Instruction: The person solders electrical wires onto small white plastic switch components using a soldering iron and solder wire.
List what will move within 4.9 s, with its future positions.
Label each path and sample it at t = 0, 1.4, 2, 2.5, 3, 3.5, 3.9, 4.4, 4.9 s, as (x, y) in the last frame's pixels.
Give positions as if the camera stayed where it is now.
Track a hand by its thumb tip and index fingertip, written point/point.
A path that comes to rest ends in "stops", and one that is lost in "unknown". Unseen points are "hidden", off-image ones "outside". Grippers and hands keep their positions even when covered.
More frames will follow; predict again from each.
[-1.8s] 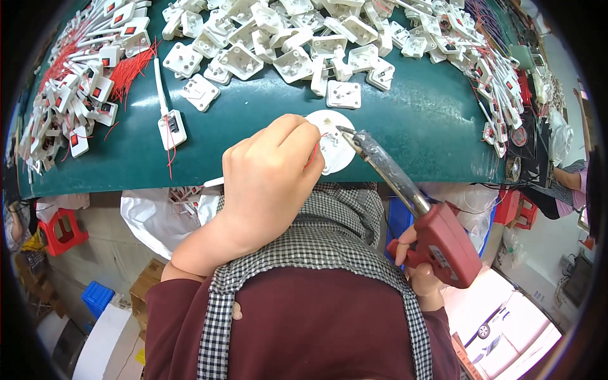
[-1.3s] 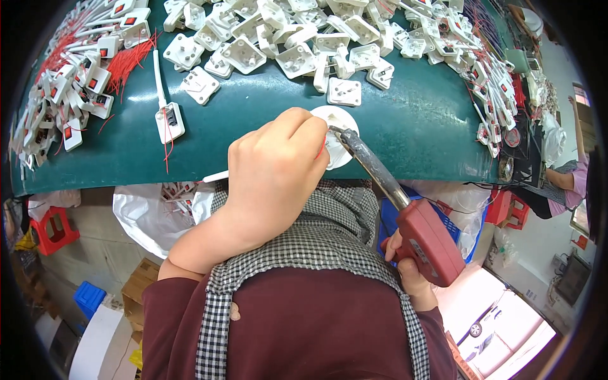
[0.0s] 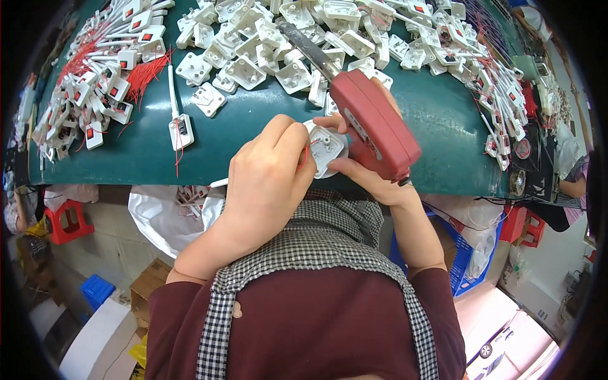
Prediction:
red soldering gun: (366, 114) (369, 142) (324, 142) (322, 136) (451, 235) (440, 247) (436, 244) (440, 242) (474, 218)
white square plug base: (325, 149) (319, 152) (289, 140) (305, 145) (322, 152) (324, 149) stops
white switch housing with stem and red wires: (222, 182) (275, 171) (266, 185) (265, 169) (299, 163) (302, 163) (304, 164) (304, 163) (299, 159)
left hand: (305, 153)/(300, 145) (304, 166)/(304, 160) (269, 161)/(266, 152) (280, 146)/(279, 145) (313, 164)/(309, 158) (316, 165)/(310, 162) (318, 164)/(310, 163) (317, 163)/(309, 162) (311, 159)/(305, 154)
right hand: (330, 167)/(360, 82) (313, 169)/(390, 117) (300, 171)/(347, 108) (297, 166)/(352, 104) (439, 282)/(429, 220) (403, 271)/(425, 231) (406, 264)/(427, 223) (407, 270)/(434, 218) (466, 248)/(466, 203)

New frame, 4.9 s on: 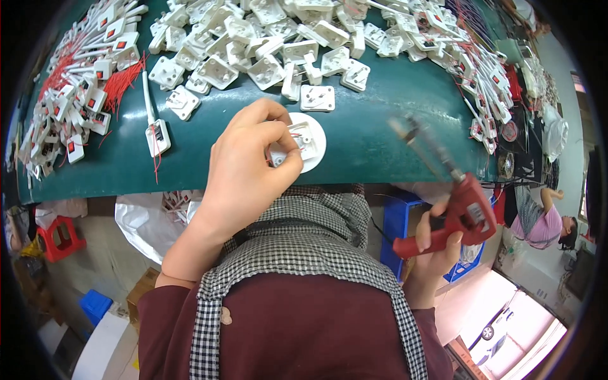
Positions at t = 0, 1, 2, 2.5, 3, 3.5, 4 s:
red soldering gun: (464, 204) (429, 52) outside (526, 101) (478, 104) (399, 118) (366, 117)
white square plug base: (302, 141) (133, 203) hidden hidden hidden hidden hidden
white switch housing with stem and red wires: (276, 156) (127, 219) hidden hidden hidden hidden hidden
white square plug base: hidden hidden (289, 137) (296, 151) (297, 150) stops
white switch housing with stem and red wires: hidden hidden hidden (473, 73) (367, 105) (316, 178) (263, 182)
left hand: (289, 155)/(282, 151) (133, 209)/(123, 208) (291, 151)/(287, 102) (309, 159)/(304, 90) (363, 143)/(377, 65) (325, 130)/(324, 138) (295, 187)/(286, 183)
right hand: (458, 235)/(454, 190) (397, 65)/(461, 36) outside (469, 87)/(551, 89) (405, 115)/(489, 75) (333, 158)/(452, 83) (313, 194)/(385, 68)

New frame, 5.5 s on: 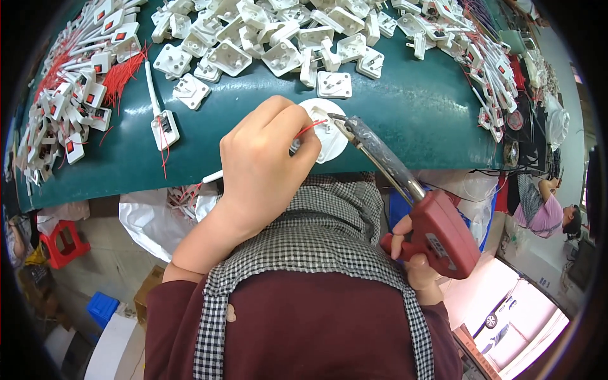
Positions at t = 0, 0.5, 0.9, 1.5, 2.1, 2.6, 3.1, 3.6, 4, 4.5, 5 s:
red soldering gun: (432, 220) (417, 219) (414, 221) (416, 219) (392, 89) (374, 101) (417, 134) (386, 109) (372, 106) (360, 103) (385, 114)
white square plug base: (328, 136) (328, 136) (328, 136) (328, 136) (328, 136) (322, 131) (320, 133) (315, 134) (315, 132) (316, 135) (324, 138)
white switch housing with stem and red wires: (295, 145) (221, 177) (221, 178) (221, 179) (218, 185) (279, 149) (296, 155) (261, 150) (238, 150) (236, 149) (292, 149)
left hand: (306, 130)/(300, 134) (308, 132)/(299, 136) (302, 131)/(298, 131) (301, 131)/(297, 130) (303, 132)/(297, 133) (308, 142)/(310, 129) (309, 143)/(309, 138) (291, 132)/(283, 128) (232, 104)/(242, 104) (266, 126)/(261, 118) (300, 138)/(297, 135)
right hand: (415, 265)/(402, 206) (386, 255)/(391, 221) (374, 246)/(392, 200) (377, 247)/(387, 213) (343, 149)/(356, 86) (326, 151)/(368, 72) (364, 164)/(391, 109) (328, 151)/(381, 88) (319, 152)/(366, 73) (329, 151)/(356, 67) (338, 151)/(379, 88)

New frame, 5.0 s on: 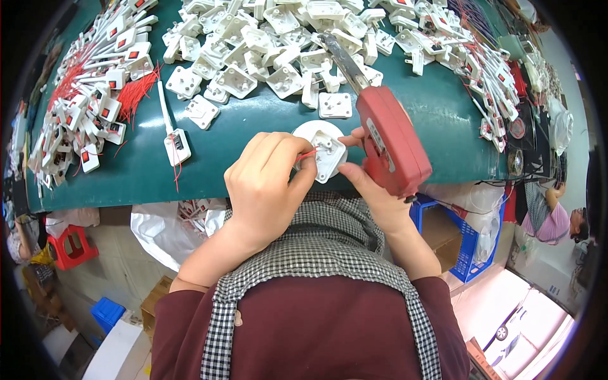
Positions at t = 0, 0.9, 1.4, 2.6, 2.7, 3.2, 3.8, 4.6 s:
red soldering gun: (385, 131) (419, 230) (417, 230) (444, 210) (435, 219) (418, 229) (464, 147) (358, 117)
white switch housing with stem and red wires: (296, 165) (301, 163) (303, 163) (300, 163) (300, 163) (301, 162) (301, 161) (289, 178)
left hand: (305, 155)/(301, 152) (301, 148)/(301, 146) (302, 148)/(303, 146) (301, 148)/(301, 145) (302, 148)/(301, 146) (306, 148)/(302, 147) (302, 147)/(300, 144) (310, 172)/(307, 165)
right hand: (340, 167)/(379, 106) (398, 270)/(400, 211) (382, 251)/(396, 219) (424, 249)/(416, 195) (416, 256)/(416, 199) (384, 250)/(402, 214) (406, 195)/(424, 136) (317, 176)/(357, 87)

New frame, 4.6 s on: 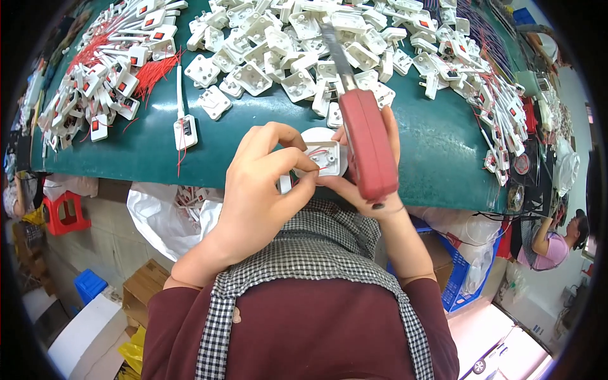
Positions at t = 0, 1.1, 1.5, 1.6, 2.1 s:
red soldering gun: (364, 131) (422, 266) (418, 270) (418, 270) (433, 264)
white switch housing with stem and red wires: (288, 180) (300, 165) stops
right hand: (316, 183)/(367, 101) (381, 291)/(416, 239) (378, 297)/(414, 245) (378, 297)/(414, 245) (415, 302)/(421, 240)

